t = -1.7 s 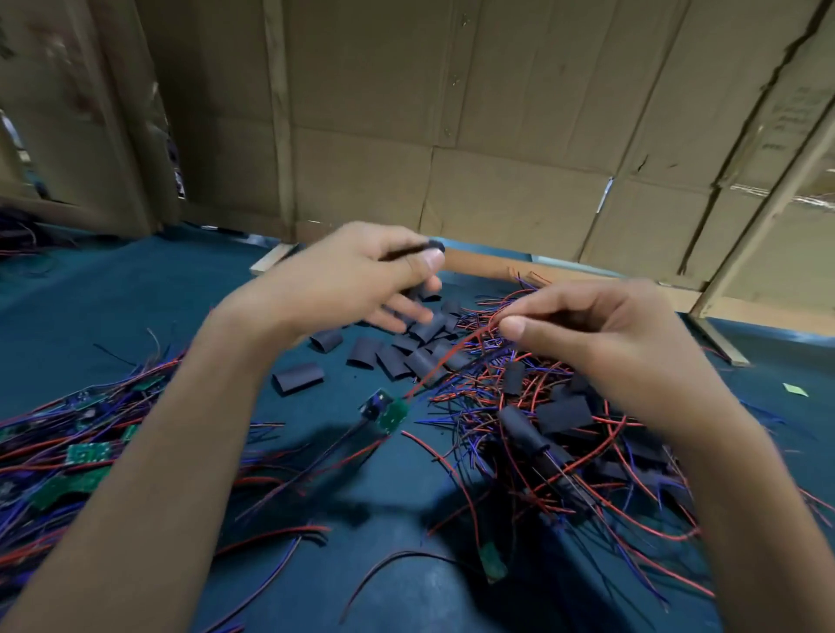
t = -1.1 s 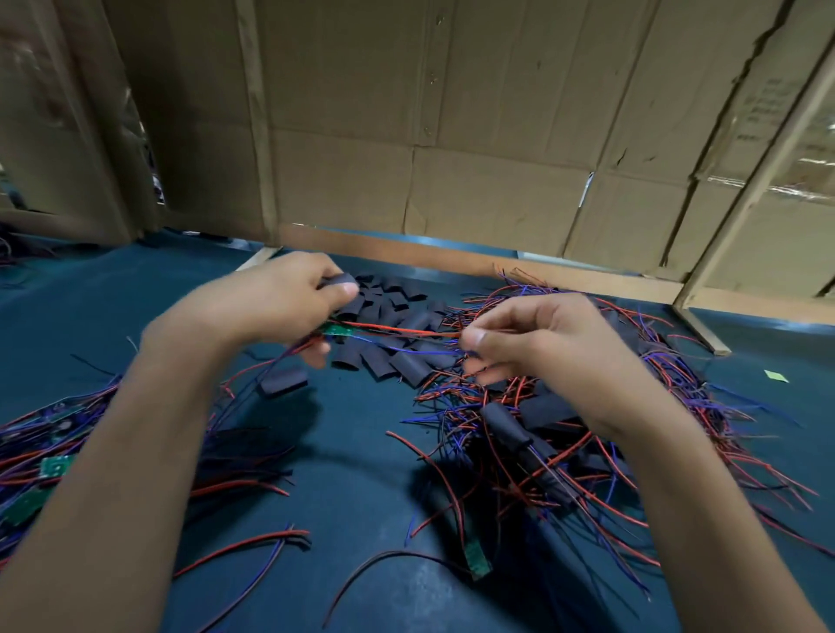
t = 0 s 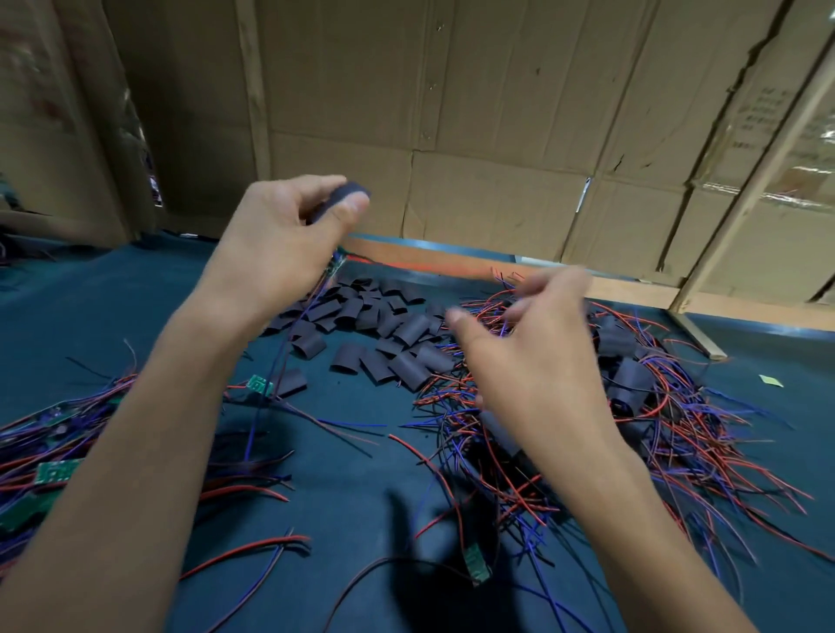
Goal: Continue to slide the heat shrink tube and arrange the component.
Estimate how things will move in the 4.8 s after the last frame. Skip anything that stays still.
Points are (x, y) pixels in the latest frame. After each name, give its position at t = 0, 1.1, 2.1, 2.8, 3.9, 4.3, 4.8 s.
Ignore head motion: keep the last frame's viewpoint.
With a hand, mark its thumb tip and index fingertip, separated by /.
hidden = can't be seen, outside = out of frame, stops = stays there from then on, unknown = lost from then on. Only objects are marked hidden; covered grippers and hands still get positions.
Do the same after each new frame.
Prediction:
small wired circuit board: (335, 264) (728, 217) (759, 219) (566, 263) (469, 303) (588, 323) hidden
black heat shrink tube: (341, 200) (461, 253) (499, 266) (453, 282) (447, 307) (587, 323) (582, 377)
left hand: (360, 194)/(359, 179) (468, 267)/(471, 216) (501, 283)/(510, 247) (460, 282)/(468, 273) (465, 314)/(483, 294) (410, 366)/(443, 327) (387, 282)/(393, 289)
right hand: (457, 304)/(515, 292) (623, 241)/(615, 242) (646, 238)/(639, 243) (572, 243)/(535, 274) (485, 301)/(478, 304) (613, 299)/(634, 288) (438, 308)/(432, 299)

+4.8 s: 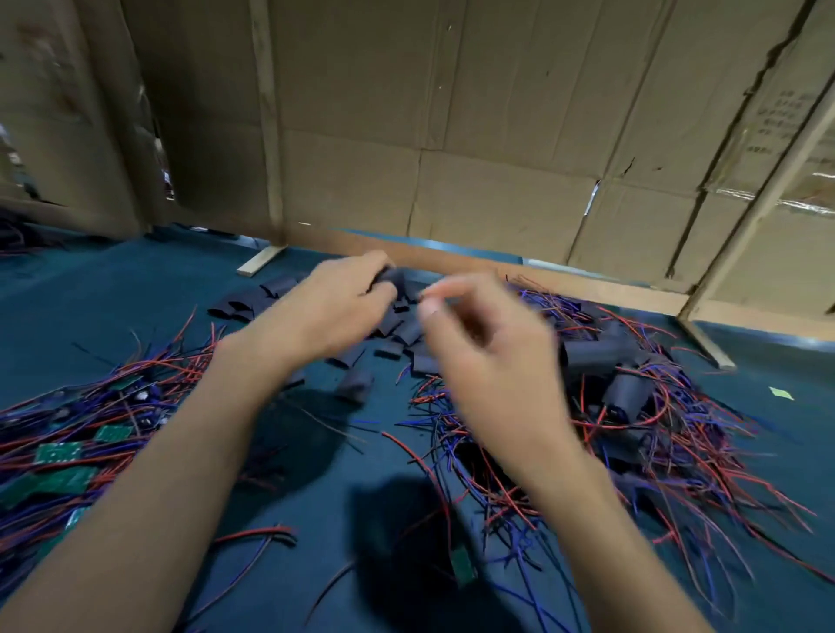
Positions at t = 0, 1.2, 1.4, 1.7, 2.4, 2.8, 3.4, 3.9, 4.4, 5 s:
small wired circuit board: hidden (425, 359) (542, 321) (648, 290) (638, 287) (656, 278) (639, 317) (600, 309) (606, 307) (609, 307)
black heat shrink tube: (389, 281) (385, 257) (368, 276) (420, 274) (438, 246) (439, 256) (430, 243) (417, 281) stops
left hand: (385, 279)/(391, 287) (381, 255)/(397, 223) (377, 284)/(402, 245) (407, 292)/(445, 247) (417, 278)/(452, 226) (414, 288)/(448, 238) (412, 277)/(447, 223) (402, 298)/(447, 259) (403, 298)/(440, 256) (399, 297)/(442, 254)
right hand: (431, 306)/(425, 297) (404, 365)/(401, 373) (517, 301)/(496, 316) (633, 241)/(612, 273) (622, 243)/(594, 269) (641, 230)/(609, 260) (607, 271)/(584, 293) (548, 297)/(552, 328) (553, 295)/(553, 317) (552, 296)/(554, 319)

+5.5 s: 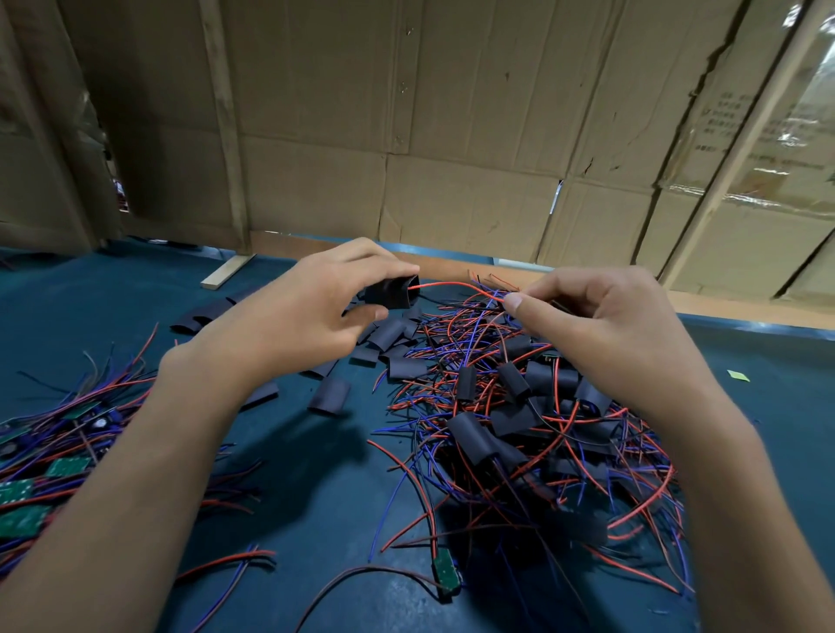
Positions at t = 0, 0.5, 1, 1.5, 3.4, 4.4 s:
small wired circuit board: (564, 305) (508, 310) (476, 283) (477, 297) hidden hidden
black heat shrink tube: (391, 291) (436, 301) (418, 289) (455, 301) (586, 337) (586, 337)
black heat shrink tube: hidden hidden hidden hidden (342, 340) (340, 269)
left hand: (378, 309)/(415, 265) (415, 313)/(455, 280) (408, 302)/(437, 269) (436, 311)/(473, 271) (345, 360)/(344, 334) (346, 297)/(357, 258)
right hand: (512, 299)/(518, 323) (456, 310)/(469, 297) (485, 301)/(483, 284) (481, 302)/(488, 311) (277, 564)/(267, 517) (423, 367)/(411, 361)

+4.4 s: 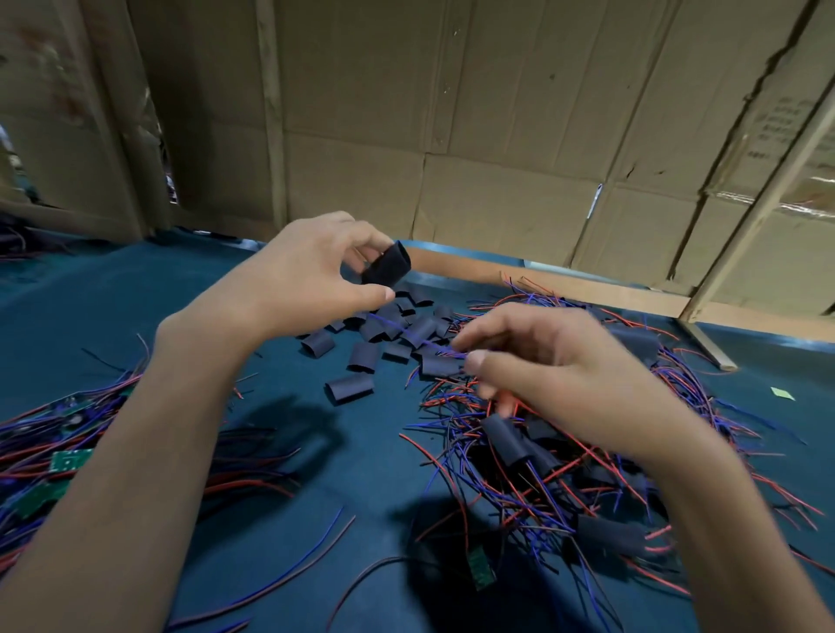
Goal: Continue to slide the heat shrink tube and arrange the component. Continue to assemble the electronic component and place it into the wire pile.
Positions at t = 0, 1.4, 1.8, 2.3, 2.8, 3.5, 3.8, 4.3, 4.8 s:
small wired circuit board: (502, 355) (540, 299) (496, 306) (489, 346) (502, 321) (499, 318) (496, 332) (572, 298) hidden
black heat shrink tube: (386, 265) (475, 316) (432, 377) (426, 411) (458, 335) (461, 315) (469, 329) (573, 298) (545, 350)
left hand: (392, 292)/(404, 255) (468, 343)/(485, 308) (476, 334)/(479, 323) (423, 424)/(421, 397) (459, 366)/(429, 343) (474, 347)/(483, 305) (475, 355)/(488, 318) (420, 347)/(416, 276) (357, 358)/(361, 358)
right hand: (468, 364)/(458, 357) (513, 323)/(489, 281) (505, 328)/(512, 256) (493, 361)/(484, 316) (507, 335)/(513, 303) (511, 338)/(507, 309) (503, 339)/(515, 318) (578, 317)/(579, 289) (446, 462)/(467, 458)

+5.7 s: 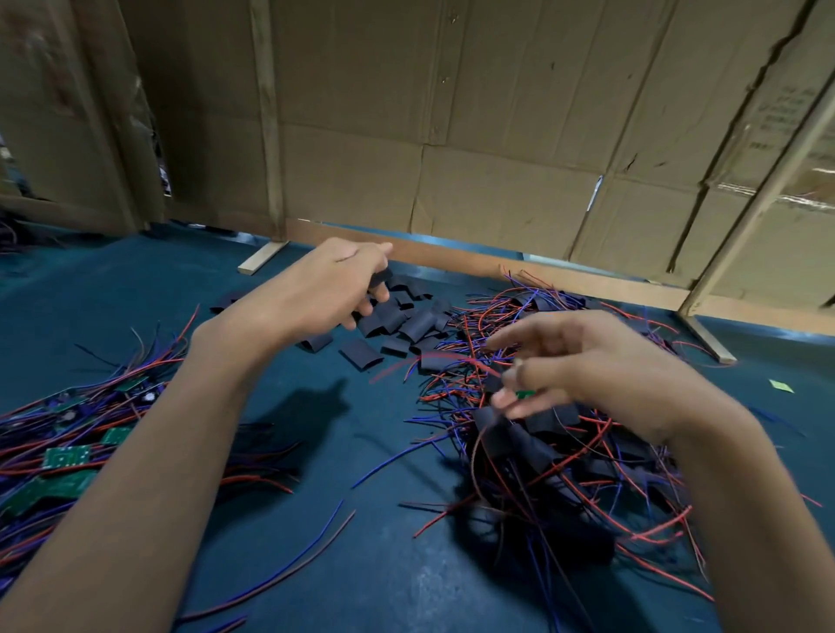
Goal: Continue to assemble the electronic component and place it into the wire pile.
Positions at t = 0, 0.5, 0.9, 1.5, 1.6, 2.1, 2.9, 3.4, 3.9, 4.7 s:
small wired circuit board: (524, 392) (586, 324) (575, 317) (577, 330) (585, 315) (604, 293) (596, 320) (516, 317) (502, 342) (512, 332)
black heat shrink tube: (378, 278) (432, 284) (451, 276) (432, 270) (432, 271) (436, 276) (435, 278) (467, 316) (465, 315) (483, 317)
left hand: (380, 248)/(402, 253) (441, 298)/(453, 262) (461, 293)/(476, 260) (442, 280)/(456, 253) (441, 282)/(458, 255) (446, 284)/(463, 257) (439, 301)/(467, 253) (489, 336)/(523, 279) (476, 329)/(497, 300) (492, 335)/(536, 274)
right hand: (506, 383)/(488, 357) (564, 292)/(541, 304) (548, 252)/(503, 294) (543, 294)/(525, 284) (552, 267)/(536, 281) (567, 249)/(562, 259) (546, 293)/(555, 312) (489, 316)/(500, 297) (496, 340)/(486, 353) (517, 318)/(522, 340)

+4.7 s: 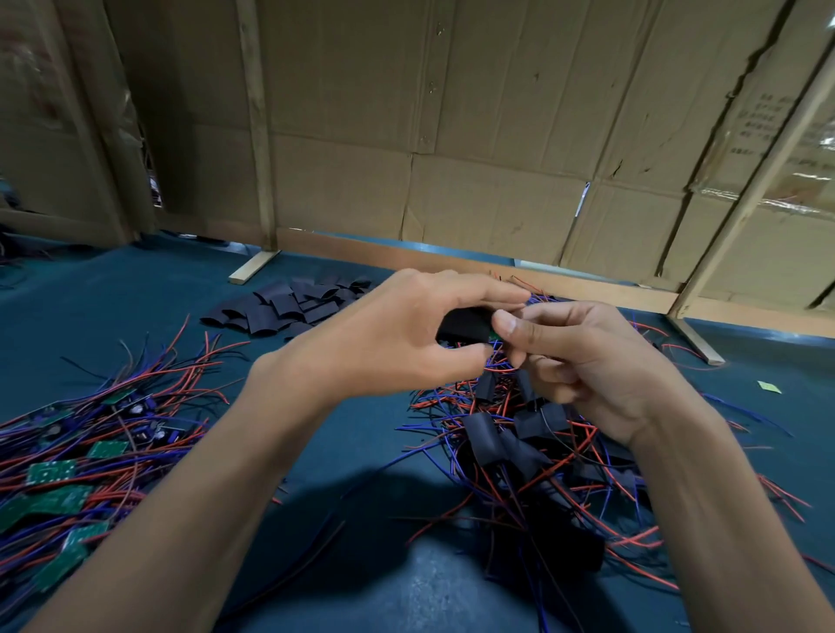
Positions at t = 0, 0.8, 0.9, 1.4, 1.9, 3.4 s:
small wired circuit board: (494, 339) (608, 330) (604, 337) (586, 338) hidden hidden
black heat shrink tube: (467, 325) (609, 332) (605, 339) (586, 341) stops
bunch of wired green circuit boards: (81, 462) outside outside (127, 566) (254, 465) (254, 465)
left hand: (477, 342)/(520, 282) (221, 413)/(159, 398) (218, 423)/(162, 407) (357, 438)/(311, 419) (366, 356)/(349, 345) (357, 182)/(366, 153)
right hand: (500, 325)/(506, 347) (629, 316)/(632, 318) (623, 320)/(626, 334) (608, 317)/(605, 350) (620, 279)/(665, 262) (430, 268)/(449, 229)

